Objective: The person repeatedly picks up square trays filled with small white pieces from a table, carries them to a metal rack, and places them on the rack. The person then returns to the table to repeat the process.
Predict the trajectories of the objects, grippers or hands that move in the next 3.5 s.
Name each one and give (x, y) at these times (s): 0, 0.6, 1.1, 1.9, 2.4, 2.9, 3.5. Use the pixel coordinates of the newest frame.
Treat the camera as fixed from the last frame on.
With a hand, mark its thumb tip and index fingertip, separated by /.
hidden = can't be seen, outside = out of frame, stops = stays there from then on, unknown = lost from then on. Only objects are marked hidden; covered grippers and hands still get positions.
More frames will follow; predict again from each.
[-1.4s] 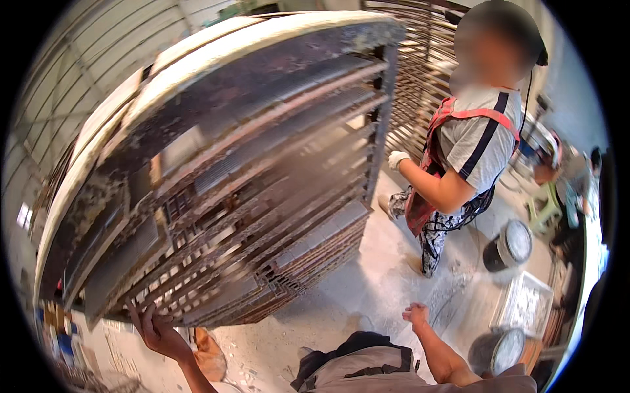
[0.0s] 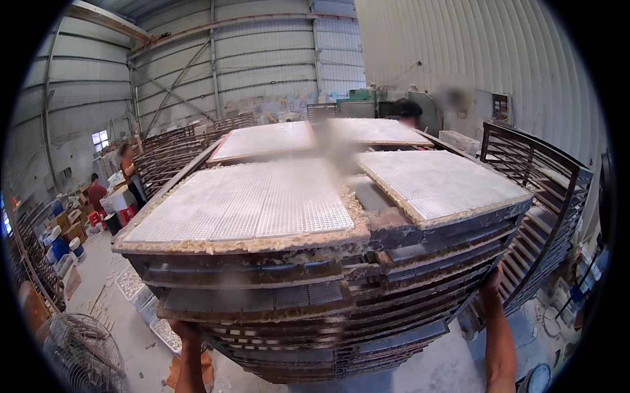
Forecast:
large slatted metal tray rack: (330, 251) (329, 257) (344, 274) (309, 283) (311, 291) (316, 285) (309, 275)
left hand: (170, 307)/(177, 298) (170, 305)/(176, 297) (162, 302)/(170, 295) (187, 301)/(192, 299) (195, 305)/(191, 305) (177, 288)/(187, 286) (176, 246)/(180, 247)
right hand: (499, 259)/(488, 249) (501, 259)/(489, 250) (501, 255)/(493, 250) (509, 246)/(503, 244) (511, 239)/(505, 237) (492, 228)/(486, 227) (484, 215)/(480, 216)

